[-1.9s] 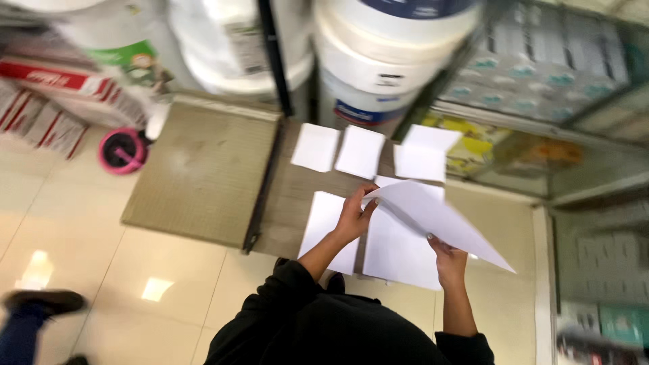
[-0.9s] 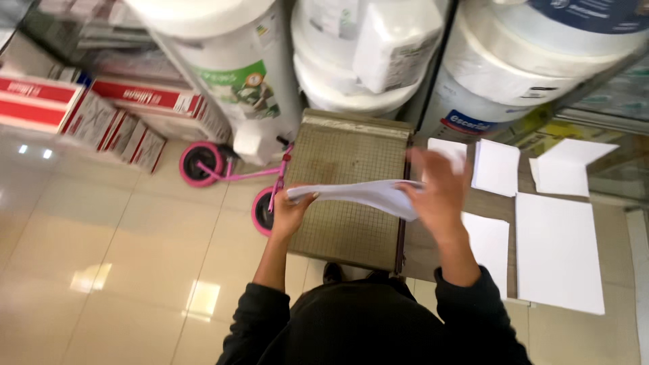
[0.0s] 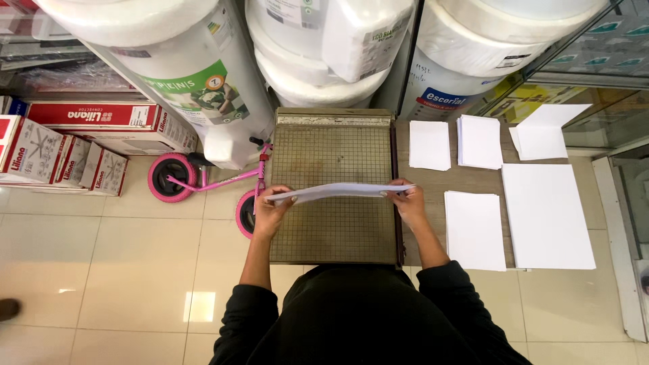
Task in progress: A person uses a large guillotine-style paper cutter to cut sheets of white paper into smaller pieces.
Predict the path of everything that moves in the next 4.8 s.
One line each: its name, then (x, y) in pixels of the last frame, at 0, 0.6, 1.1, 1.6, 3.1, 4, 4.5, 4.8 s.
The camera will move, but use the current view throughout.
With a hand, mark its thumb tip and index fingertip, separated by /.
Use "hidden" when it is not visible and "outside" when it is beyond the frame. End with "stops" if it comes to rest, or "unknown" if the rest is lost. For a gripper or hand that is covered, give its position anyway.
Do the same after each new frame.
black paper cutter blade arm: (411, 51) (411, 51) (411, 51) (411, 51) (411, 51) (411, 51) (411, 51) outside
white paper sheets: (340, 191) (329, 181) (350, 201) (407, 169) (398, 165) (396, 164) (397, 161) (399, 159)
left hand: (300, 199)/(292, 190) (279, 184)/(273, 173) (305, 196)/(297, 185) (355, 164)/(351, 151) (349, 182)/(349, 146) (350, 187)/(350, 143) (349, 188)/(349, 139) (352, 190)/(352, 144)
right hand: (381, 194)/(387, 187) (380, 182)/(390, 189) (408, 205)/(415, 198) (454, 180)/(459, 165) (445, 175)/(449, 162) (444, 163)/(449, 153) outside outside

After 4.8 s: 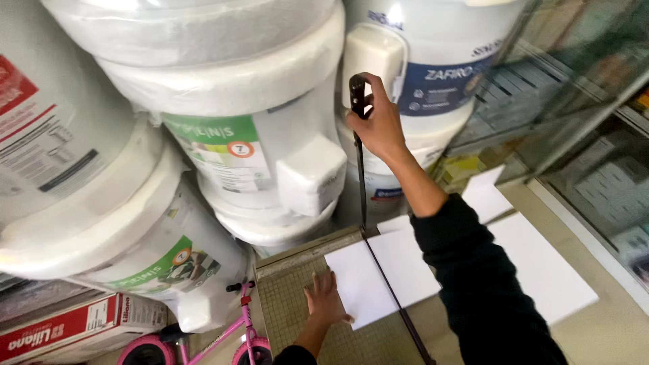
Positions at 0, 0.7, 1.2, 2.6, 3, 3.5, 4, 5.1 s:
black paper cutter blade arm: (360, 152) (404, 309) (391, 327) (348, 175) stops
white paper sheets: (383, 272) (357, 293) (358, 293) (368, 288) (401, 274) (403, 270) (471, 308) (489, 320)
white paper half sheets: hidden (408, 274) (408, 274) (408, 274) (402, 274) (395, 273) (473, 301) (497, 318)
left hand: (353, 323)/(334, 272) (352, 335)/(332, 286) (357, 336)/(335, 287) (366, 329)/(345, 280) (416, 303)/(396, 270) (430, 306)/(397, 287) (456, 308)/(422, 297) (486, 277)/(470, 276)
right hand: (355, 113)/(360, 82) outside/(449, 357) outside (388, 290)/(402, 283) (422, 285)/(430, 283) (419, 280)/(428, 276) (492, 307)/(494, 301) (554, 347)/(514, 340)

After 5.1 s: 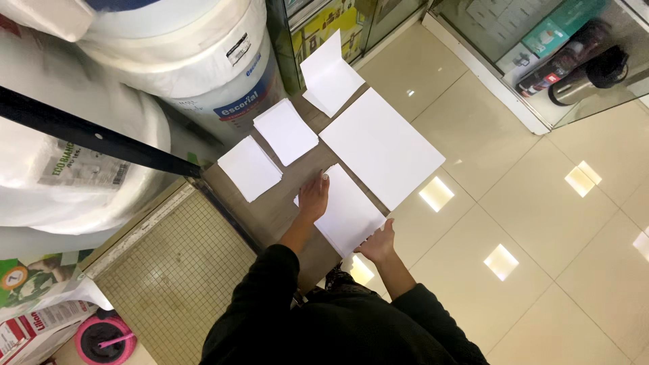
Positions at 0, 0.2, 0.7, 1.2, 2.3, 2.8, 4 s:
white paper sheets: (345, 210) (342, 211) (330, 213) stops
white paper sheets: (381, 147) (381, 147) (381, 147) (381, 147) (397, 148) stops
left hand: (326, 176)/(322, 174) (322, 181)/(318, 175) (343, 202)/(345, 191) (361, 169)/(360, 164) (390, 173)/(383, 176) (389, 172)/(385, 177) (395, 174)/(388, 177)
right hand: (394, 217)/(369, 218) (391, 217)/(390, 227) (411, 174)/(428, 162) (408, 164)/(423, 147) (411, 192)/(409, 170) (427, 166)/(426, 160) (430, 168)/(427, 164)

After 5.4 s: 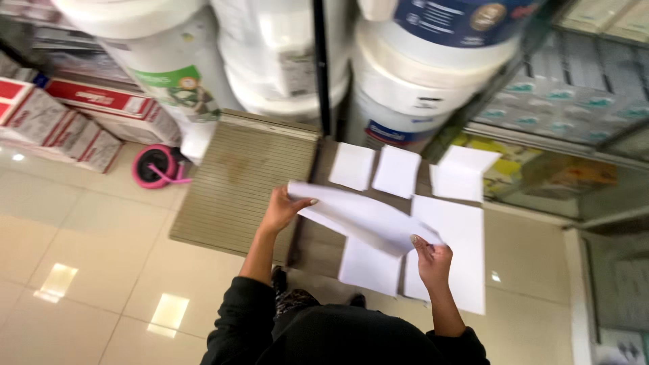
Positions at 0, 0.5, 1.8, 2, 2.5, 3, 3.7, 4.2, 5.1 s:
white paper sheets: (365, 216) (250, 187) (248, 190) (279, 187) (315, 178) (316, 175) (315, 176) (315, 175) (304, 167)
left hand: (319, 204)/(305, 202) (201, 190)/(189, 189) (209, 182)/(209, 161) (233, 179)/(232, 163) (265, 166)/(271, 156) (265, 186)/(275, 152) (263, 189)/(274, 154) (263, 187)/(274, 153) (255, 179)/(266, 144)
right hand: (414, 235)/(408, 227) (298, 194)/(306, 183) (312, 211)/(325, 206) (315, 211)/(323, 208) (354, 201)/(363, 195) (356, 197)/(366, 191) (354, 196)/(363, 189) (352, 196)/(362, 189) (336, 49)/(347, 46)

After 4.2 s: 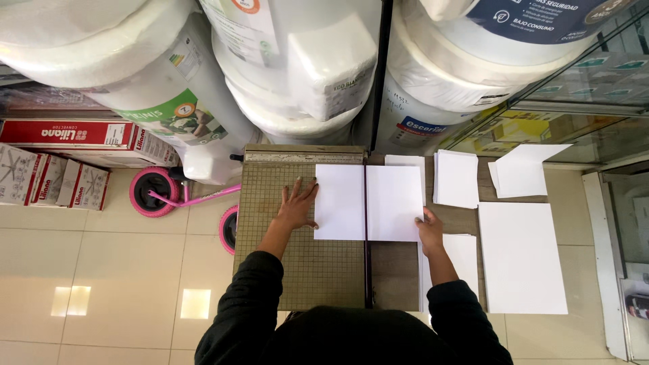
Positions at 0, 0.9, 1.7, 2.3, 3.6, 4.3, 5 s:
black paper cutter blade arm: (381, 66) (381, 66) (373, 202) (368, 274) (376, 104) (393, 80) (393, 80)
white paper sheets: (369, 203) (364, 205) (368, 212) (340, 210) (342, 209) (356, 219) (401, 215)
left hand: (317, 230)/(318, 186) (312, 230)/(312, 183) (316, 235)/(319, 194) (317, 236)/(318, 194) (320, 234)/(319, 190) (330, 242)/(332, 197) (385, 282)/(390, 268)
right hand: (414, 218)/(421, 206) (403, 69)/(409, 58) (373, 185)/(384, 189) outside/(372, 355) (350, 82)/(389, 38) (382, 213)/(392, 213) (459, 290)/(467, 286)

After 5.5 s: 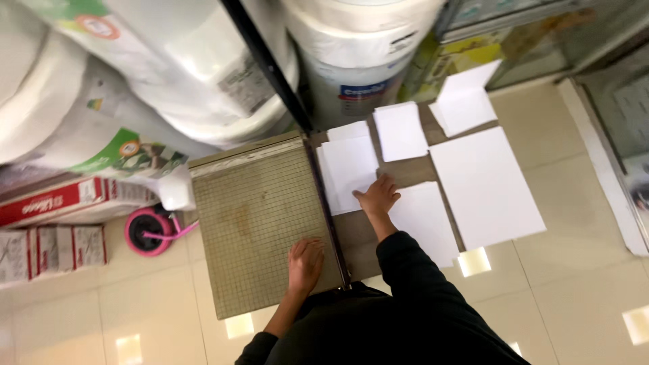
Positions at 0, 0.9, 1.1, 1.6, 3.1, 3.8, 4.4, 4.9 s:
white paper sheets: (348, 174) (350, 173) (361, 167) (426, 244) (427, 228) (432, 231) (427, 231) (422, 229)
white paper half sheets: (344, 177) (346, 174) (356, 168) (423, 245) (430, 229) (436, 232) (430, 231) (424, 229)
left hand: (322, 248)/(324, 245) (299, 261)/(300, 249) (300, 255)/(300, 245) (329, 243)/(332, 234) (415, 239)/(391, 217) (422, 205)/(405, 184) (414, 242)/(386, 234) (384, 216)/(371, 236)
right hand: (354, 192)/(382, 177) (360, 194)/(381, 188) (384, 188)/(391, 183) (443, 264)/(448, 255) (449, 264)/(442, 237) (435, 267)/(438, 241) (423, 245)/(440, 219) (427, 226)/(443, 220)

